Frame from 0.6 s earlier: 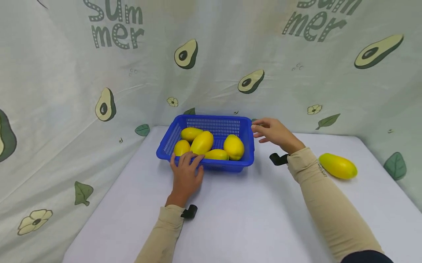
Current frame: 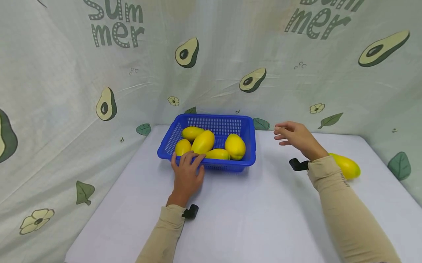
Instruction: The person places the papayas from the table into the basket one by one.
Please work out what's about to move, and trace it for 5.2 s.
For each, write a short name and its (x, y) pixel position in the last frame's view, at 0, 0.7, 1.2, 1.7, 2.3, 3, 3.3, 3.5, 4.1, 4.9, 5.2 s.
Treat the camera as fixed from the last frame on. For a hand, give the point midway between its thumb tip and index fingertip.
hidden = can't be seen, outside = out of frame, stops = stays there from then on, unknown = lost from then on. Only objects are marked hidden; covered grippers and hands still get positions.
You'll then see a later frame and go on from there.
yellow papaya with green tip: (343, 167) (343, 167) (343, 167) (343, 167) (340, 167) (338, 166) (334, 162) (330, 159) (305, 151) (291, 136) (284, 130)
right hand: (278, 126) (305, 128) (327, 134) (342, 143) (341, 158) (342, 160) (340, 155) (337, 153) (311, 145) (298, 131) (290, 125)

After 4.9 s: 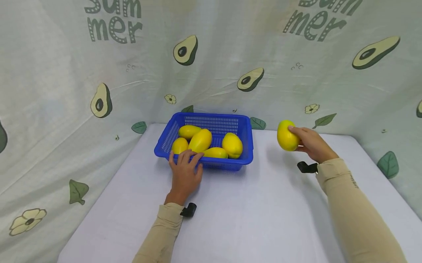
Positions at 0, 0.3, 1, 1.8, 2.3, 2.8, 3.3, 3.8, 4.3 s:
yellow papaya with green tip: (288, 135) (281, 130) (269, 121) (246, 116) (235, 117) (228, 120) (217, 131) stops
right hand: (294, 130) (287, 124) (273, 113) (251, 109) (238, 112) (230, 116) stops

